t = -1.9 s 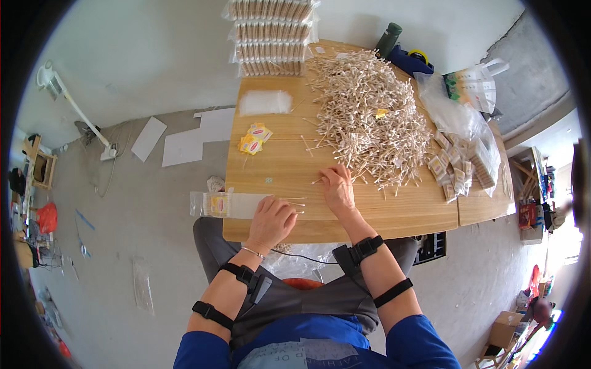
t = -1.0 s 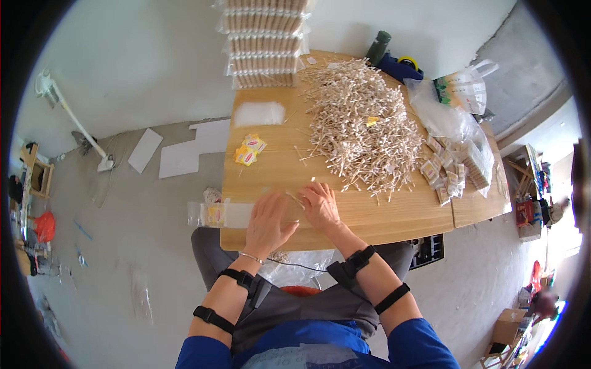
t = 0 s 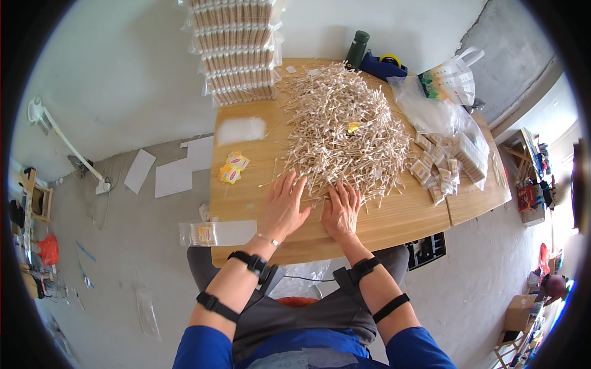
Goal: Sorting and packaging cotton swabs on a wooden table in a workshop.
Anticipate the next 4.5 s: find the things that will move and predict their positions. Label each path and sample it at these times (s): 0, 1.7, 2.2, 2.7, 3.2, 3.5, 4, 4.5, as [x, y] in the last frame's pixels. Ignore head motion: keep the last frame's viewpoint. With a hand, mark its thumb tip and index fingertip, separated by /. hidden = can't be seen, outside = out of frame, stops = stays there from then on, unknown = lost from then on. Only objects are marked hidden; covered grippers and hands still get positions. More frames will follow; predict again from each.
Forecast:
small bunch of cotton swabs: hidden [282, 212] [284, 220] [278, 223] [278, 224] [274, 222] [279, 222] [278, 225]
left hand: [308, 206]/[306, 180] [278, 216]/[264, 191] [277, 230]/[273, 216] [267, 234]/[266, 222] [269, 234]/[261, 214] [269, 233]/[259, 213] [268, 233]/[267, 223] [269, 234]/[262, 214]
right hand: [328, 202]/[331, 187] [322, 206]/[328, 190] [292, 227]/[298, 208] [290, 215]/[287, 203] [297, 203]/[299, 199] [282, 218]/[296, 208] [294, 209]/[298, 207] [295, 206]/[299, 205]

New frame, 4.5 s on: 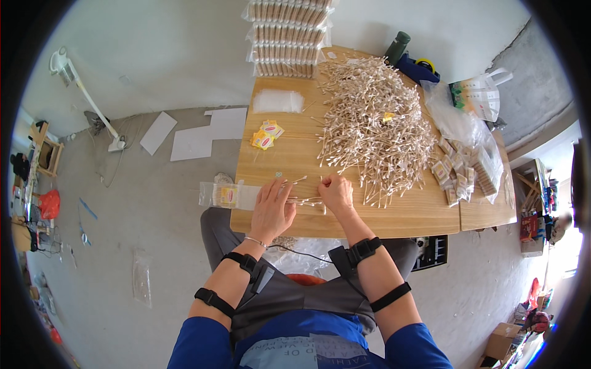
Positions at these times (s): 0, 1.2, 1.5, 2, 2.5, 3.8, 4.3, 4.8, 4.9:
small bunch of cotton swabs: [302, 198] [301, 199] [302, 198] [304, 196] [303, 196] [291, 192] stops
left hand: [291, 205]/[289, 184] [291, 205]/[283, 182] [292, 204]/[285, 181] [289, 200]/[287, 182] [289, 204]/[297, 192] [282, 242]/[289, 239] [296, 212]/[291, 209] [279, 210]/[279, 201] [281, 205]/[280, 191]
right hand: [320, 183]/[324, 183] [323, 192]/[330, 186] [328, 191]/[335, 185] [327, 196]/[333, 192] [312, 225]/[314, 222] [321, 207]/[316, 194] [321, 204]/[323, 193] stops

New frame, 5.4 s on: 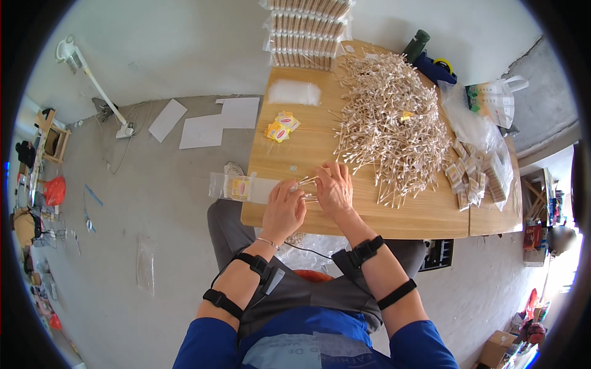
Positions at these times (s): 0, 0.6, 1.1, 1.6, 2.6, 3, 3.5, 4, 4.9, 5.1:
small bunch of cotton swabs: [307, 189] [309, 193] [306, 194] [296, 193] [299, 192] [303, 194] [310, 198] [311, 199] [306, 195] [306, 190]
left hand: [300, 201]/[301, 190] [297, 198]/[286, 177] [294, 198]/[282, 176] [288, 198]/[279, 175] [294, 198]/[281, 174] [298, 199]/[291, 174] [300, 198]/[298, 186] [298, 196]/[297, 184] [278, 191]/[276, 172] [279, 192]/[276, 172]
right hand: [319, 179]/[317, 170] [326, 180]/[325, 177] [317, 182]/[313, 181] [292, 193]/[294, 189] [299, 180]/[300, 176] [312, 193]/[307, 188] [312, 185]/[314, 182] [319, 181]/[325, 176] [308, 234]/[310, 214] [299, 226]/[304, 194]

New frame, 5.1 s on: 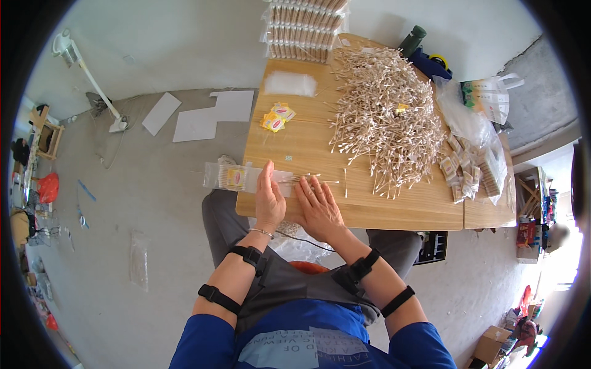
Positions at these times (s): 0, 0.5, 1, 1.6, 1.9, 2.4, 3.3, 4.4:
left hand: [274, 182]/[271, 162] [276, 182]/[271, 161] [287, 184]/[281, 162] [265, 180]/[264, 163] [272, 180]/[269, 165] [300, 200]/[294, 174] [316, 182]/[314, 179] [309, 231]/[313, 225]
right hand: [294, 217]/[299, 184] [310, 212]/[311, 188] [324, 185]/[324, 181] [316, 193]/[315, 188] [315, 193]/[315, 189] [318, 194]/[320, 190] [346, 193]/[353, 189] [350, 193]/[353, 186]

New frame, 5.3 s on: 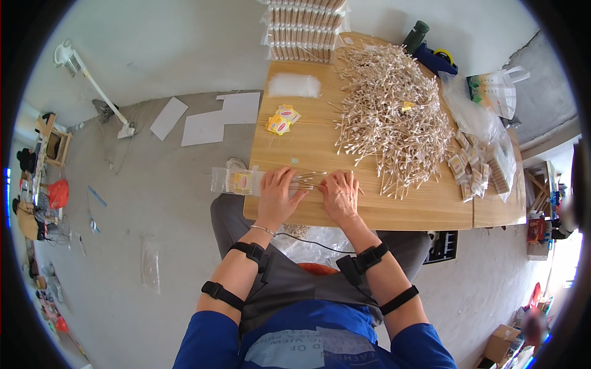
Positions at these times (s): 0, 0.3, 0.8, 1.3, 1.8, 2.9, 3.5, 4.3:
single wooden cotton swab: [352, 180] [352, 180] [353, 180] [339, 198] [349, 187] [349, 191] [347, 188] [345, 193]
left hand: [307, 193]/[291, 169] [307, 192]/[291, 169] [305, 189]/[300, 172] [287, 177]/[279, 163] [270, 172]/[268, 162] [279, 175]/[272, 165] [278, 178]/[275, 168] [334, 196]/[334, 189]
right hand: [322, 188]/[324, 183] [341, 195]/[343, 194] [349, 191]/[362, 176] [347, 204]/[346, 201] [358, 191]/[356, 187] [336, 232]/[340, 227] [344, 193]/[347, 187] [356, 194]/[361, 192]

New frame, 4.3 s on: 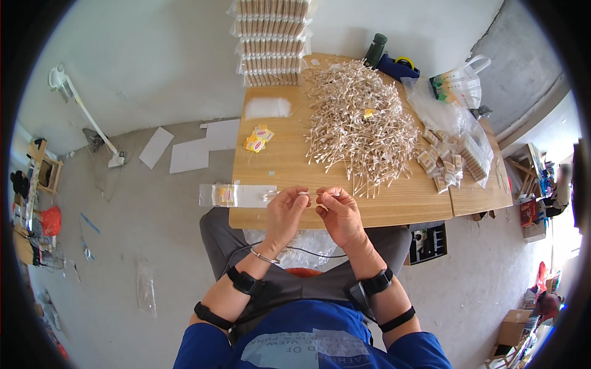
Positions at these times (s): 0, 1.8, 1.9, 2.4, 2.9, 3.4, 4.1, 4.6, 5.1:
small bunch of cotton swabs: [271, 195] [271, 195] [271, 195] [271, 195] [271, 195] [271, 195] [271, 195] [271, 195] [285, 194]
single wooden cotton swab: [315, 194] [308, 196] [307, 196] [307, 198] [307, 199] [305, 197] [302, 197] [301, 224] [339, 202]
left hand: [306, 198]/[306, 192] [294, 186]/[300, 184] [294, 186]/[300, 184] [296, 186]/[301, 182] [295, 187]/[303, 187] [292, 184]/[303, 186] [292, 187]/[303, 190] [295, 219]/[295, 215] [283, 206]/[278, 185]
right hand: [326, 194]/[330, 191] [311, 204]/[312, 201] [310, 204]/[312, 201] [308, 205]/[309, 201] [306, 206]/[309, 204] [306, 204]/[309, 208] [307, 202]/[305, 208] [302, 230]/[303, 233] [341, 208]/[341, 205]

